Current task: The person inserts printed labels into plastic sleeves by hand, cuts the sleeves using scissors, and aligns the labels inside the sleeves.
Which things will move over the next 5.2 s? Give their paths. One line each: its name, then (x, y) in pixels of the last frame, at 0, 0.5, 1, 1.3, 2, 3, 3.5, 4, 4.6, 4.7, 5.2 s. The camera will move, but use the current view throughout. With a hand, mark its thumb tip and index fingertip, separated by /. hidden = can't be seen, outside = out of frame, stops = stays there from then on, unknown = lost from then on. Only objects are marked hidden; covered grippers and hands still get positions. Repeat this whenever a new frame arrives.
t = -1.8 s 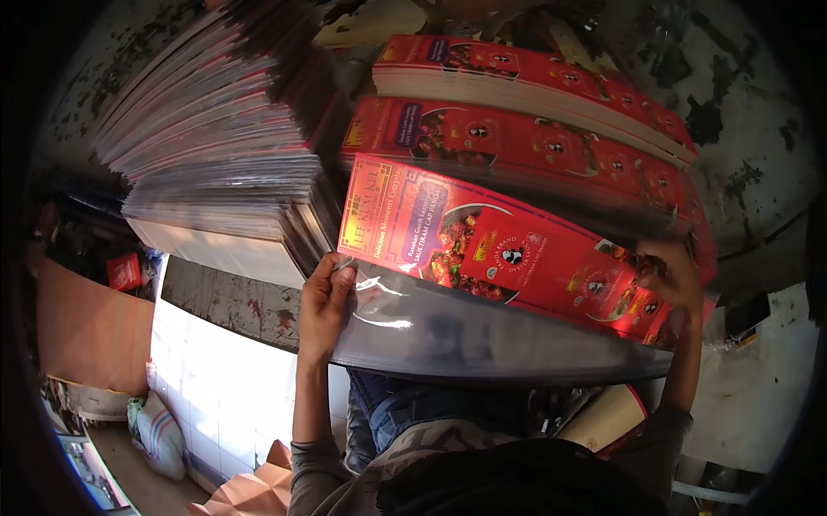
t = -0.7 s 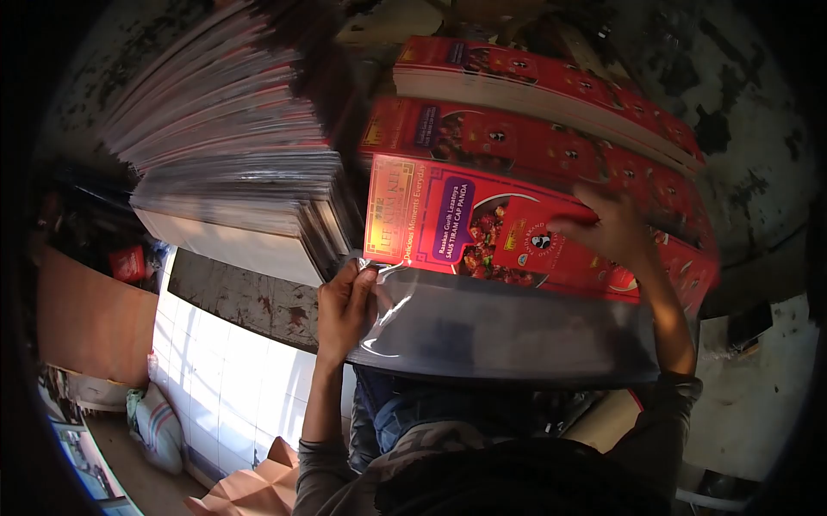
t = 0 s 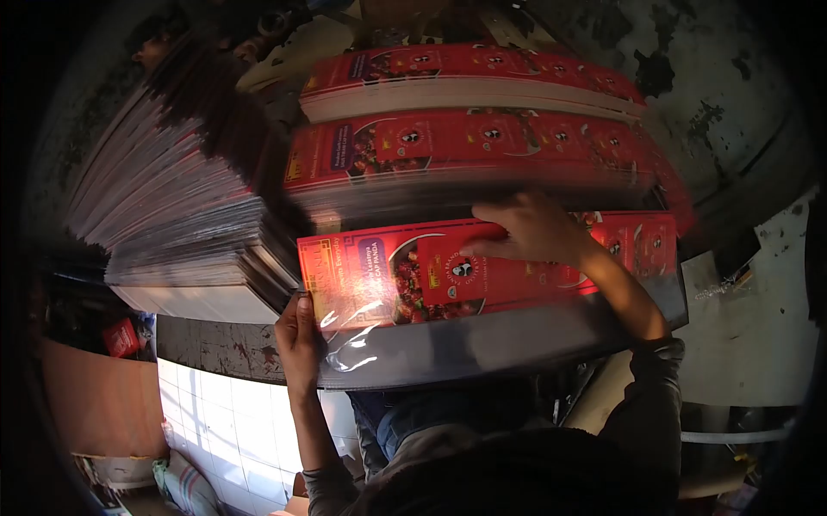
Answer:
long red printed label: (507, 268) (500, 271) (495, 258) (495, 270) (498, 298) (500, 302) (499, 312) (500, 310) (459, 141) (459, 153) (451, 140)
clear plastic sleeve: (510, 322) (505, 324) (502, 313) (501, 316) (500, 317) (502, 314) (500, 313) (500, 310) (459, 143) (459, 156) (451, 142)
left hand: (303, 297)/(324, 303) (341, 311)/(318, 265) (376, 283)/(371, 230) (374, 283)/(363, 234) (368, 282)/(357, 254) (369, 284)/(352, 269) (366, 272)/(351, 269) (337, 268)/(317, 271) (402, 205)/(389, 158) (395, 207)/(388, 156) (395, 188)/(380, 141)
right hand: (470, 254)/(499, 227) (603, 280)/(615, 225) (613, 263)/(632, 218) (613, 256)/(632, 221) (618, 257)/(639, 239) (617, 261)/(642, 248) (621, 254)/(643, 250) (655, 229)/(665, 235) (581, 81)/(595, 93) (569, 85)/(585, 96) (534, 175)/(526, 140)

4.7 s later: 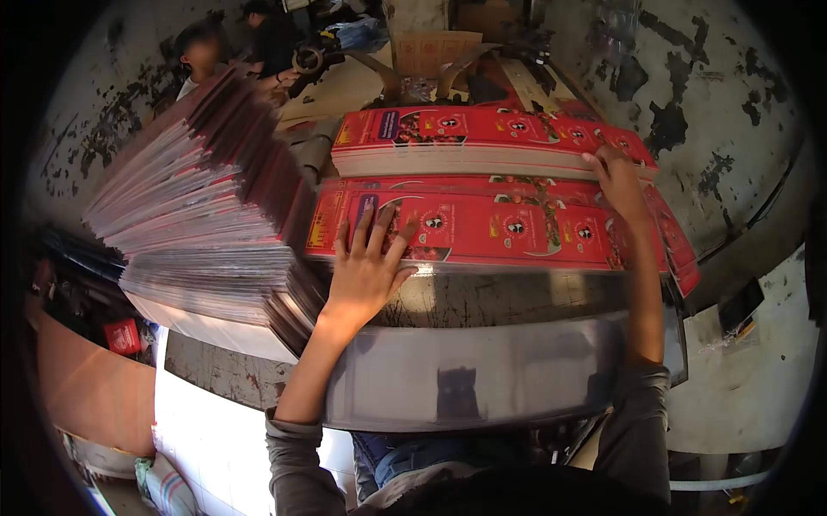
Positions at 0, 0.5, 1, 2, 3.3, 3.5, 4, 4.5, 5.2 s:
long red printed label: (478, 223) (472, 209) stops
clear plastic sleeve: (478, 226) (472, 211) stops
long red printed label: (485, 124) (485, 124) (485, 124) (488, 130) (551, 345) (524, 346) (529, 400) (589, 381) (597, 381)
left hand: (415, 270)/(412, 222) (416, 252)/(406, 207) (411, 250)/(403, 210) (406, 251)/(399, 209) (379, 378)/(445, 362) (335, 389)/(391, 355) (362, 421)/(400, 378) (477, 409)/(488, 375) (474, 404)/(487, 377)
right hand: (586, 155)/(601, 165) (547, 247)/(542, 211) (555, 162)/(555, 145) (583, 155)/(572, 136) (448, 470)/(421, 458) (504, 493)/(518, 444) (602, 379)/(623, 324) (525, 385)/(574, 315) (523, 382)/(565, 314)

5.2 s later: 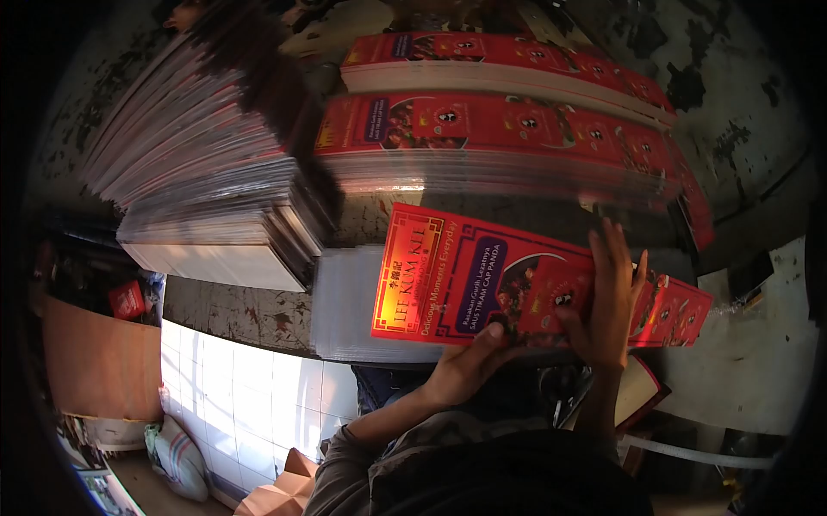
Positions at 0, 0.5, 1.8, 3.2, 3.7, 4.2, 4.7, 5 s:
long red printed label: (629, 307) (627, 304) (596, 293) (591, 289) stops
left hand: (497, 327)/(510, 299) (507, 333)/(512, 308) (443, 293)/(421, 248) (422, 274)/(425, 252) (437, 275)/(437, 251) (437, 275)/(431, 248) (427, 267)/(433, 252) (432, 269)/(431, 250)
right hand: (547, 308)/(594, 232) (544, 304)/(583, 231) (555, 281)/(597, 231) (546, 281)/(580, 233) unknown

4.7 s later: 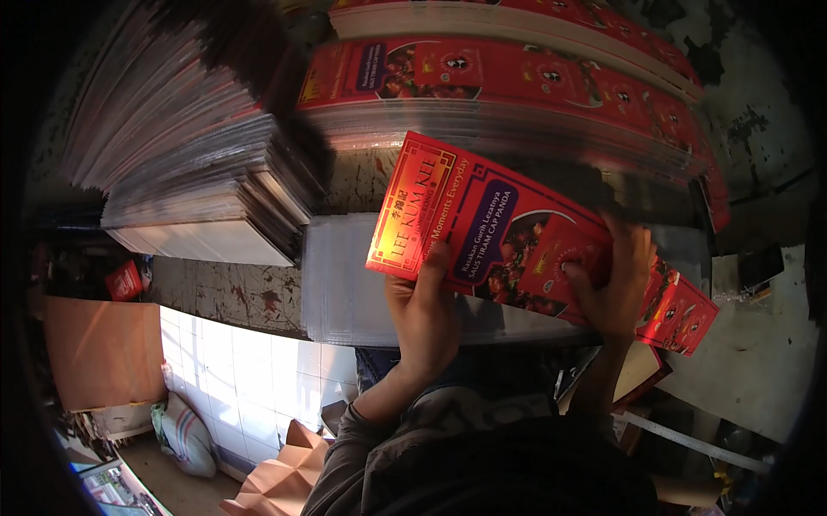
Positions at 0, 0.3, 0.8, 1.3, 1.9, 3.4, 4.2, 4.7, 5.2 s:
long red printed label: (618, 275) (618, 273) (608, 281) (582, 272) (577, 269) (553, 253) (558, 257) (553, 250) (551, 249)
black-handled scissors: (700, 204) (700, 204) (700, 204) hidden hidden (543, 283) (540, 298) (544, 291) (542, 289)
left hand: (434, 242)/(441, 222) (441, 245)/(438, 220) (302, 280)/(249, 249) (461, 326)/(447, 290) (465, 351)/(449, 309) (467, 349)/(456, 318) stops
right hand: (560, 268)/(600, 211) (560, 268)/(601, 210) (549, 273)/(576, 216) (706, 198)/(706, 183) (698, 190)/(700, 177) (474, 305)/(492, 277) (469, 291)/(493, 286) (472, 297)/(493, 280) (468, 293)/(491, 278)

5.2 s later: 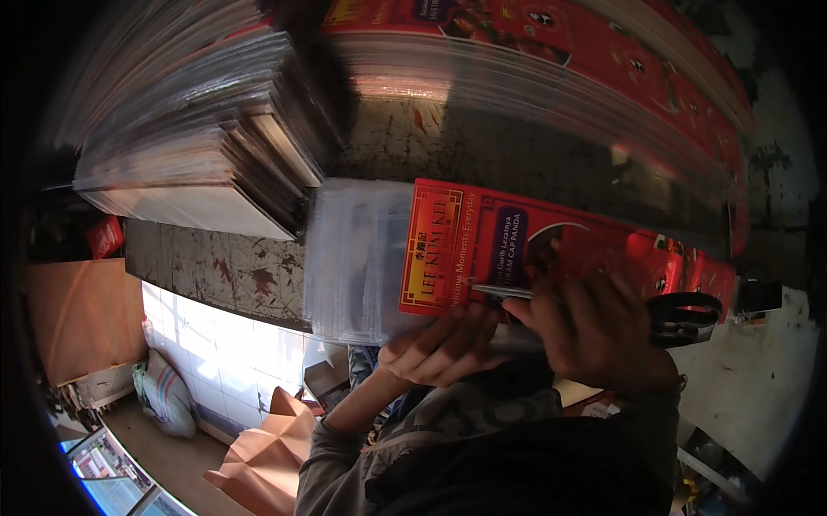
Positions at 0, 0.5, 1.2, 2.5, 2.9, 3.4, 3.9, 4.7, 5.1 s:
long red printed label: (627, 268) (619, 264) (616, 261) (614, 258) (614, 258) (614, 258) (614, 258) (614, 258) (600, 257)
black-handled scissors: (605, 307) (599, 291) (591, 279) (596, 284) (597, 290) (601, 292) (542, 289) stops
right hand: (525, 301)/(555, 288) (525, 305)/(551, 270) (517, 297)/(547, 263) (525, 300)/(548, 269) (527, 299)/(552, 280) stops

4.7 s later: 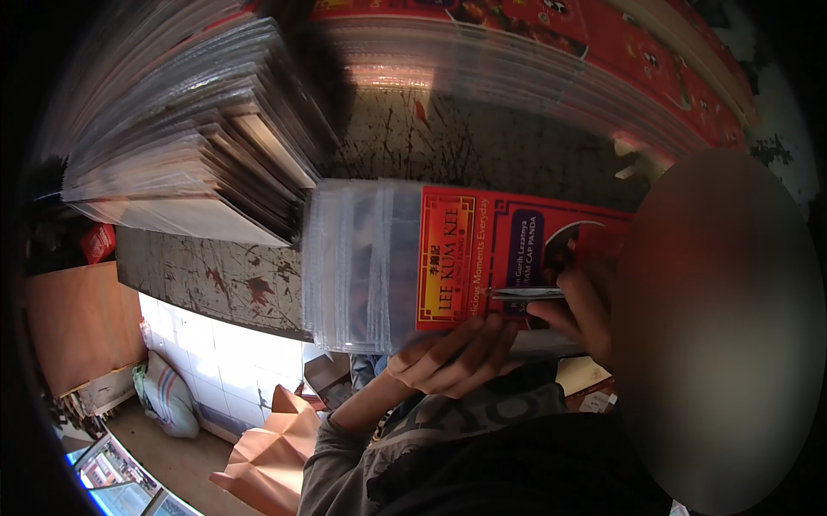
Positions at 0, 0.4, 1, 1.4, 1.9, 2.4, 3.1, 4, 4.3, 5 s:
long red printed label: (611, 255) (613, 260) (636, 271) (636, 270) (637, 265) (650, 275) (653, 270) (653, 270) (653, 270) (660, 272)
black-handled scissors: (556, 294) (555, 300) (616, 342) (601, 320) (594, 308) (599, 301) (603, 303) (604, 305) (607, 305) (753, 234)
left hand: (514, 362)/(511, 330) (513, 358)/(508, 326) (512, 352)/(504, 326) (513, 353)/(504, 329) (517, 353)/(502, 320) (462, 285)/(470, 265) (475, 294)/(488, 260) (469, 293)/(480, 260) (467, 288)/(465, 266) unknown
right hand: (541, 306)/(568, 281) (544, 308)/(568, 283) (534, 316)/(563, 315) (516, 293)/(555, 281) (538, 303)/(563, 271) (555, 295)/(574, 267) (553, 294)/(577, 267) (551, 297)/(576, 268) (553, 300)/(578, 271) (788, 193)/(780, 190)

